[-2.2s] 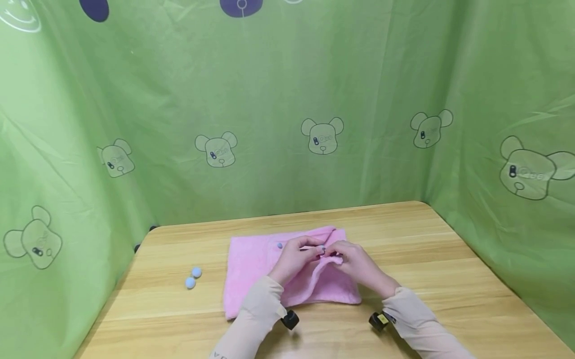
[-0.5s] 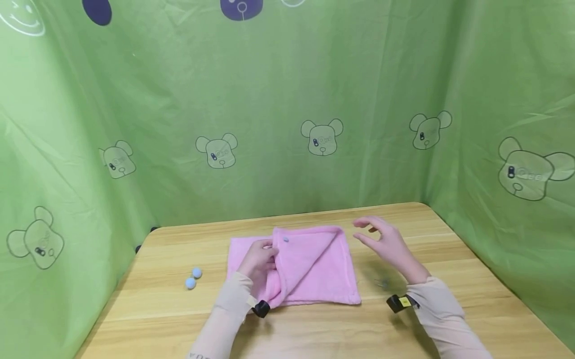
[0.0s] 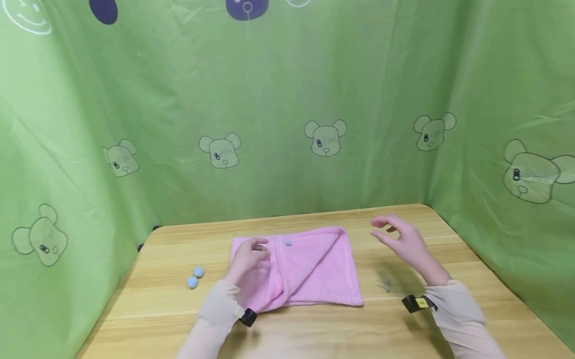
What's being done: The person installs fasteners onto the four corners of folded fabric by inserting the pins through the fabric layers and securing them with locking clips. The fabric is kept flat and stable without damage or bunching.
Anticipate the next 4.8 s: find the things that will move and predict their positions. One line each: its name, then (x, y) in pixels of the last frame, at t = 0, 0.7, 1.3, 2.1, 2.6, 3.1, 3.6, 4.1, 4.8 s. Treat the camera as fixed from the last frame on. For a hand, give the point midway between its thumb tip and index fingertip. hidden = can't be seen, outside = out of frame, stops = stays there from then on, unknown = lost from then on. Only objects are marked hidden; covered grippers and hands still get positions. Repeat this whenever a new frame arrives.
small blue fastener pin: (388, 288) (388, 288) (386, 292) (384, 292) (378, 280) (356, 266) (336, 262) (330, 258) hidden
left hand: (283, 246) (310, 249) (346, 279) (356, 294) (347, 270) (332, 250) (332, 248) (340, 252) (344, 254)
right hand: (385, 227) (395, 279) (397, 291) (396, 293) (389, 280) (367, 265) (346, 260) (342, 257) (343, 244)

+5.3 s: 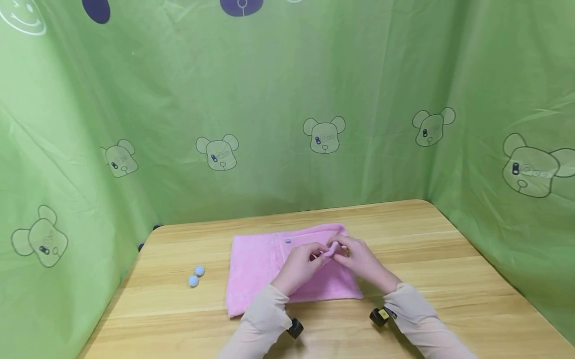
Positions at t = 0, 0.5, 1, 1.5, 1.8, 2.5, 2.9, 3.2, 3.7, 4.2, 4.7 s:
round blue locking clip: (199, 271) (199, 271) (199, 271) (199, 271) (199, 271) (202, 269) (204, 255) (211, 240) (243, 221) (282, 217) (307, 231)
left hand: (343, 252) (330, 252) (273, 241) (229, 244) (221, 259) (220, 268) (223, 250) (230, 236) (262, 218) (300, 215) (325, 227)

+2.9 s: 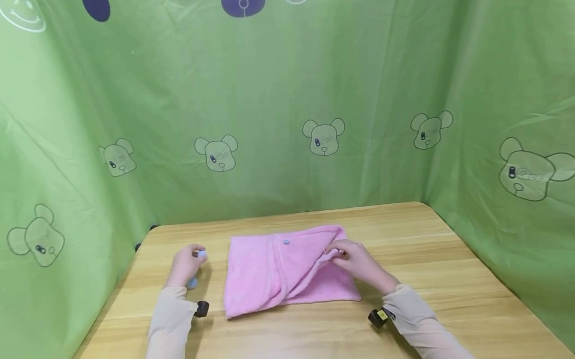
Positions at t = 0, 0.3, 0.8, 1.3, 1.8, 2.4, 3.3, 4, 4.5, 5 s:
round blue locking clip: (202, 255) (210, 241) (243, 222) (281, 218) (306, 232) hidden hidden (322, 247) hidden hidden
small blue fastener pin: hidden hidden hidden hidden hidden hidden hidden hidden (325, 257) (305, 241)
left hand: (221, 251) (229, 237) (261, 219) (299, 216) (324, 228) (337, 241) (340, 245) (342, 251) (337, 251) (314, 239)
right hand: (341, 255) (341, 255) (341, 255) (341, 255) (342, 255) (341, 255) (341, 256) (343, 253) (342, 252) (349, 243)

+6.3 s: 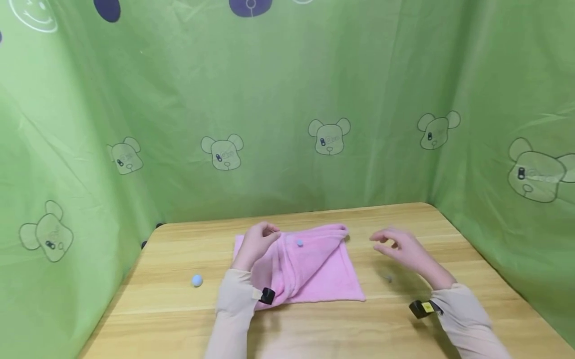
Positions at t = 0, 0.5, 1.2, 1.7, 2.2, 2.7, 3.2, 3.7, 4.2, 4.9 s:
pink folded towel: (295, 268) (295, 268) (293, 268) (292, 268) (288, 267) (281, 266) stops
small blue fastener pin: (390, 279) (390, 279) (389, 281) (388, 281) (383, 275) (363, 270) (347, 266) (342, 266) hidden hidden
left hand: (294, 232) (340, 255) (356, 298) (355, 292) (351, 275) (337, 258) (337, 257) (341, 260) stops
right hand: (385, 242) (399, 277) (399, 281) (399, 281) (392, 275) (373, 270) (356, 266) (353, 264) (348, 258) (346, 250)

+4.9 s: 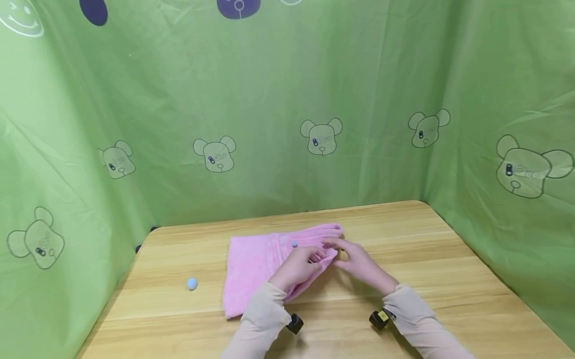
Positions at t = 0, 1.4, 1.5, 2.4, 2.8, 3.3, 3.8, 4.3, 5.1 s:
round blue locking clip: (192, 283) (192, 283) (192, 283) (195, 280) (200, 261) (236, 226) (295, 224) (317, 244) (322, 249)
left hand: (337, 261) (241, 250) (230, 253) (214, 281) (220, 258) (255, 223) (311, 221) (332, 238) (337, 243)

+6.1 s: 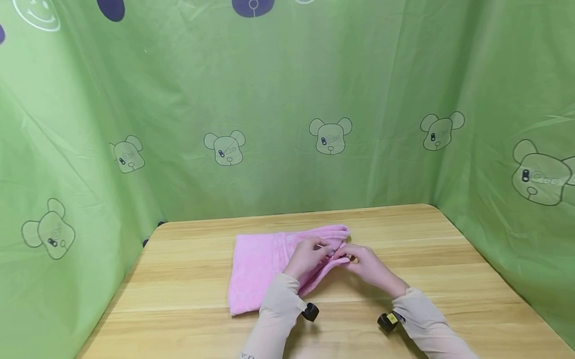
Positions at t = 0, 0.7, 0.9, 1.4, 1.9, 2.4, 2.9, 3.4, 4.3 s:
pink folded towel: (280, 267) (281, 267) (281, 267) (281, 268) (283, 267) (287, 268) (289, 269) stops
round blue locking clip: (330, 252) (332, 254) (332, 255) (332, 254) (332, 257) (338, 269) (343, 282) stops
left hand: (346, 247) (348, 251) (349, 251) (338, 243) (301, 231) (259, 232) (246, 238) (243, 244) (253, 258)
right hand: (346, 260) (348, 260) (348, 259) (349, 260) (350, 262) (359, 274) (366, 292) (369, 293) (307, 228)

